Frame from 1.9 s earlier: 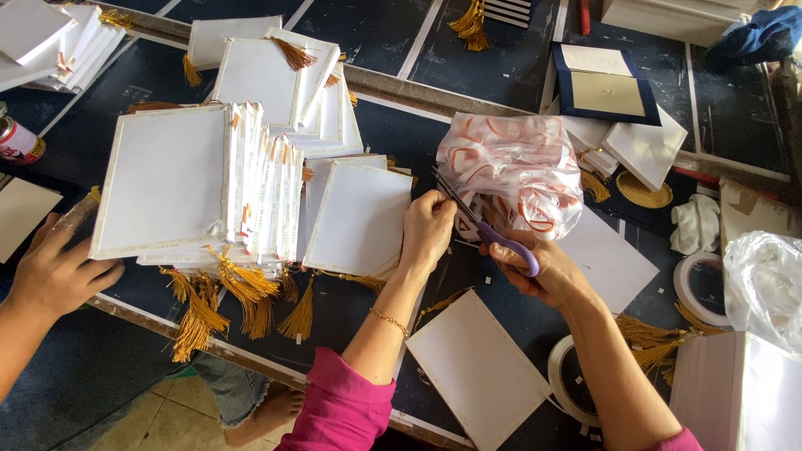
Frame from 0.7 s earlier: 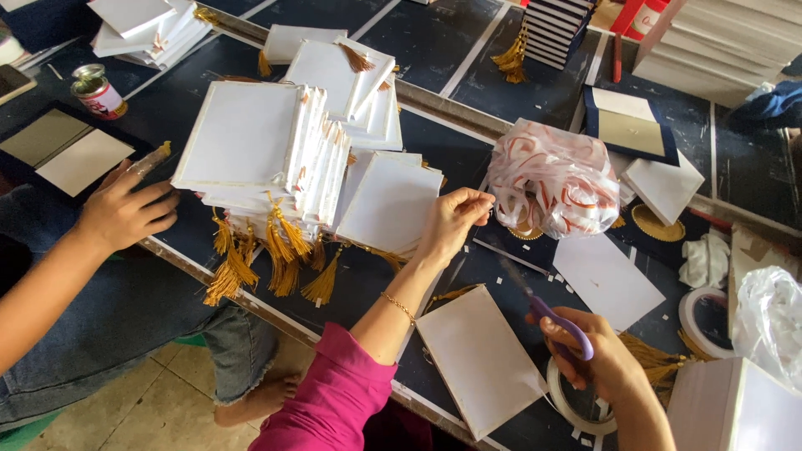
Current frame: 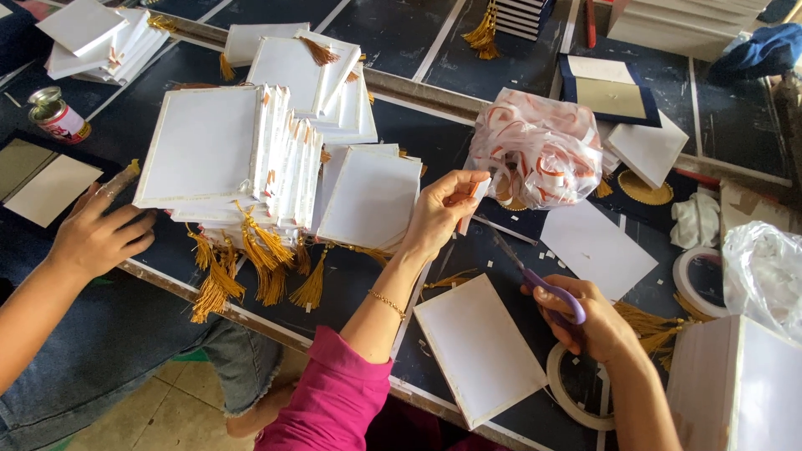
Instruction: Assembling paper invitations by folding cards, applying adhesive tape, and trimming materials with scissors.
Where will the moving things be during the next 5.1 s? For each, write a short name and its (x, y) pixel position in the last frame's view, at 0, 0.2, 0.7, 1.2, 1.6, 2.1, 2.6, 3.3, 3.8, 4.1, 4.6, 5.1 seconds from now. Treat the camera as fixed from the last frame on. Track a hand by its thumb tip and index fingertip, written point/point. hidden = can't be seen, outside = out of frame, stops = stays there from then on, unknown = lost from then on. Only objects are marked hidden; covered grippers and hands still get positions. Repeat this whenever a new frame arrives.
purple-handled scissors: (533, 277) (546, 278) (546, 259) (534, 261) (528, 263) (530, 260) (532, 259) (534, 259) (535, 260) (538, 256) (535, 260) (527, 261)
white and orange ribbon strip: (479, 192) (478, 192) (485, 192) (470, 188) (476, 180) (507, 214) (508, 220) (510, 223) (505, 218) (508, 215) (508, 217) (502, 219)
left hand: (479, 203)/(489, 172) (477, 201)/(490, 179) (480, 198)/(485, 188) (475, 182)/(470, 197) (470, 188)/(474, 176) (512, 215)/(510, 195) (519, 222)/(519, 221) (521, 226)/(524, 230) (504, 220)/(508, 223) (510, 214)/(509, 219) (516, 228)/(515, 234) (506, 223)/(508, 229)
right hand: (533, 289)/(532, 306) (550, 300)/(547, 306) (543, 288)/(534, 274) (531, 292)/(525, 267) (535, 296)/(517, 275) (519, 293)/(532, 266) (518, 299)/(537, 266) (516, 300)/(539, 266) (515, 296)/(535, 267) (523, 293)/(539, 268) (516, 299)/(538, 267) (511, 302)/(533, 276)

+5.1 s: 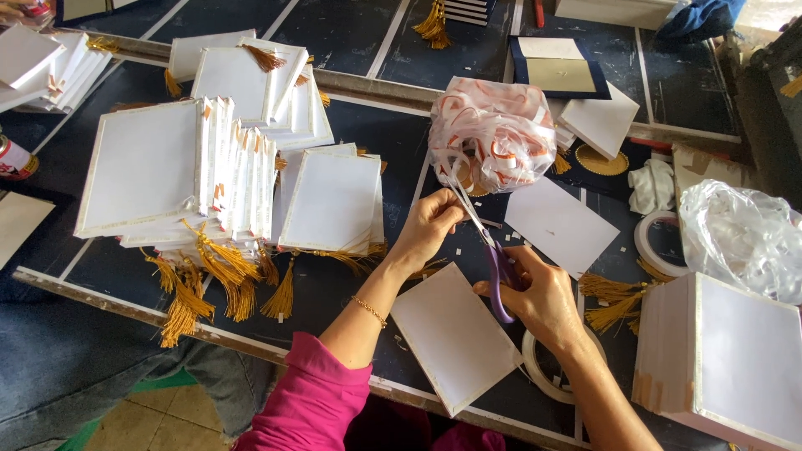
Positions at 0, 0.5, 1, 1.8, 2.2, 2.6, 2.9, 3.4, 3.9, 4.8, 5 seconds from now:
purple-handled scissors: (490, 246) (492, 248) (489, 248) (489, 250) (497, 247) (496, 249) (491, 249) (499, 247) (496, 250) (550, 220) (552, 220)
white and orange ribbon strip: (461, 207) (463, 208) (458, 207) (462, 211) (470, 213) (470, 218) (464, 217) (469, 214) (465, 215) (495, 235) (515, 245)
left hand: (466, 210)/(468, 217) (468, 222)/(468, 227) (463, 215)/(463, 220) (465, 214)/(468, 216) (476, 220)/(480, 220) (473, 225)/(476, 226) (472, 215)/(473, 220) (478, 219)/(481, 222) (473, 218)/(475, 221) (498, 229)/(503, 202) (517, 250)/(522, 225)
right hand: (477, 288)/(498, 260) (481, 291)/(500, 263) (474, 290)/(497, 259) (475, 287)/(495, 266) (475, 291)/(502, 261) (475, 293)/(504, 268) (479, 284)/(503, 273) (477, 294)/(506, 265) (476, 294)/(507, 274) (518, 255)/(530, 227) (514, 256)/(531, 228)

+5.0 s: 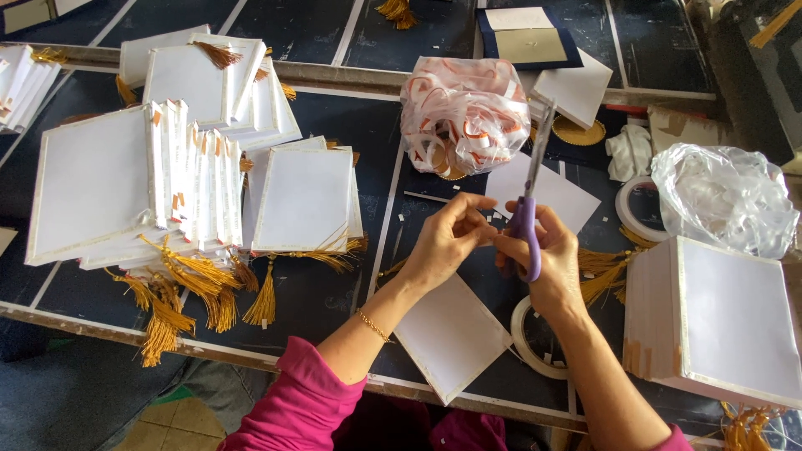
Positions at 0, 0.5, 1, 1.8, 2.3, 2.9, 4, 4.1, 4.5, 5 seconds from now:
purple-handled scissors: (528, 198) (570, 183) (540, 315) (511, 189) (475, 217) (467, 221) (483, 204) (477, 210) (472, 212) (491, 204)
white and orange ribbon strip: (493, 227) (499, 222) (468, 185) (493, 224) (437, 179) (440, 184) (446, 204) (434, 228) (406, 212) (399, 199)
left hand: (495, 232)/(498, 206) (479, 242)/(499, 227) (469, 209)/(485, 194) (487, 227)/(489, 217) (446, 185)/(449, 180) (454, 188)/(453, 189) (450, 190)/(464, 198) (465, 194)/(462, 195) (433, 169)/(429, 179) (401, 166)/(407, 158)
right hand: (492, 239)/(507, 208) (538, 221)/(559, 190) (528, 362)/(528, 336) (483, 233)/(506, 193) (459, 259)/(479, 226) (447, 263)/(472, 229) (489, 253)/(510, 187) (478, 257)/(497, 190) (473, 249)/(489, 191) (460, 247)/(504, 196)

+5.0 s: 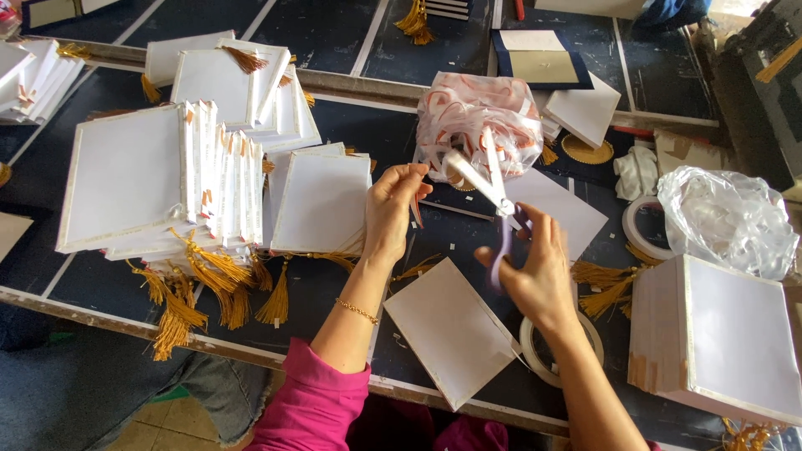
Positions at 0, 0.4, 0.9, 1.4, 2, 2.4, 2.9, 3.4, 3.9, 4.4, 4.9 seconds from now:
purple-handled scissors: (508, 214) (482, 230) (478, 229) (480, 231) (475, 236) (473, 238) (474, 241) (470, 242) (470, 245) (478, 240) (477, 242)
white and orange ribbon strip: (417, 205) (441, 185) (457, 197) (460, 199) (454, 199) (449, 198) (455, 205) (449, 202) (451, 204) stops
left hand: (421, 174)/(426, 166) (445, 187)/(449, 178) (467, 205)/(451, 175) (468, 204)/(451, 175) (457, 203)/(434, 185) (453, 200)/(427, 182) (458, 209)/(433, 188) (450, 205)/(426, 184) (454, 208)/(430, 185) (458, 203)/(459, 204) (462, 206)/(461, 215)
right hand: (476, 254)/(519, 207) (461, 272)/(486, 229) (459, 269)/(480, 237) (459, 270)/(478, 238) (458, 278)/(477, 250) (456, 280)/(474, 255) (458, 280)/(475, 262) (453, 282)/(472, 263) (454, 280)/(474, 269) (453, 279)/(484, 256) (453, 281)/(481, 268)

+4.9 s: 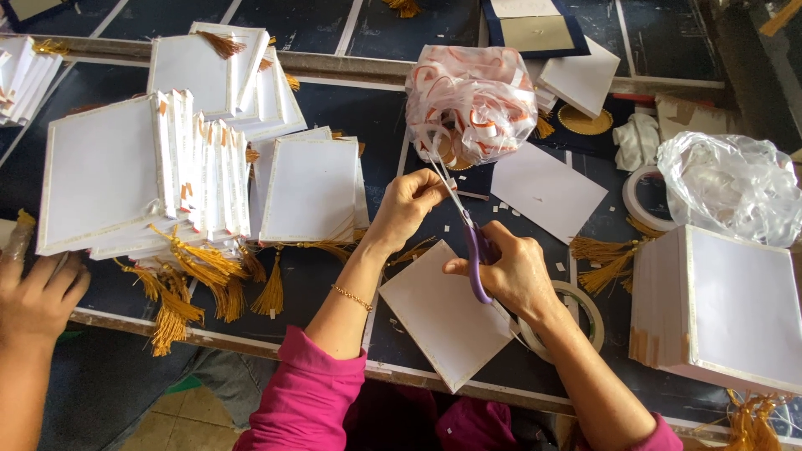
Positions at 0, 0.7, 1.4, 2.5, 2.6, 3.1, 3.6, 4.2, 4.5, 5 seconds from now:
purple-handled scissors: (470, 223) (472, 224) (474, 222) (470, 222) (470, 222) (472, 221) (490, 208) (504, 194) (495, 195) (507, 202)
left hand: (453, 187)/(452, 196) (453, 188)/(454, 198) (456, 192)/(452, 203) (451, 193)/(452, 200) (453, 195)/(453, 202) (456, 197)/(461, 200) (435, 184)/(447, 170) (442, 187)/(429, 191) (427, 170)/(449, 159) (437, 165)/(443, 160)
right hand: (446, 264)/(475, 249) (445, 265)/(475, 246) (444, 266)/(477, 239) (443, 264)/(472, 241) (443, 265)/(472, 242) (448, 263)/(476, 240) (490, 253)/(508, 219) (506, 233)/(528, 205) (510, 228)/(519, 192) (513, 237)/(527, 194)

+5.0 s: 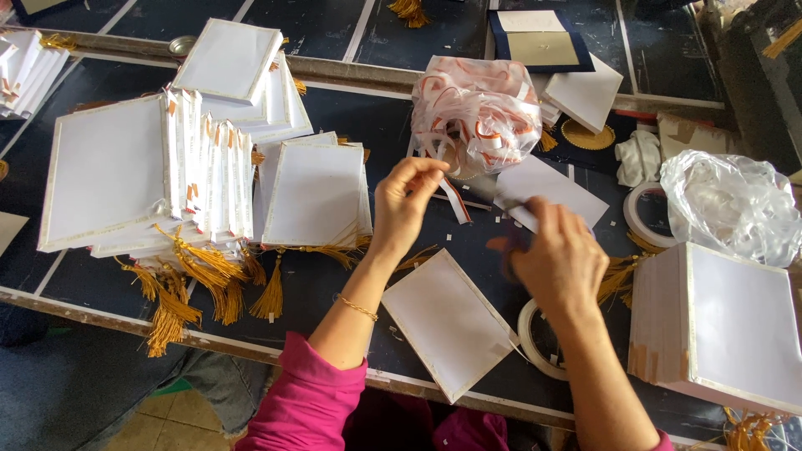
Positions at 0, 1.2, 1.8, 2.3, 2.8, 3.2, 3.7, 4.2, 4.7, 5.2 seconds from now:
purple-handled scissors: (511, 213) (587, 204) stops
small white snippet of tape: (447, 169) (506, 215) stops
left hand: (443, 174)/(449, 168) (503, 228)/(503, 215) (501, 223)/(500, 224) (500, 226)/(499, 226) (497, 225)/(500, 226) (501, 227)/(506, 228) (497, 219)/(500, 219) (498, 218)/(503, 215) (498, 217)/(504, 213) (503, 221)/(501, 220)
right hand: (516, 247)/(531, 206) (510, 224)/(505, 230) (526, 215)/(524, 203) (509, 229)/(507, 225) (508, 231)/(506, 226) (507, 223)/(503, 226) (529, 216)/(540, 217) (508, 223)/(507, 220) (516, 218)/(516, 223) (506, 226)/(507, 224)

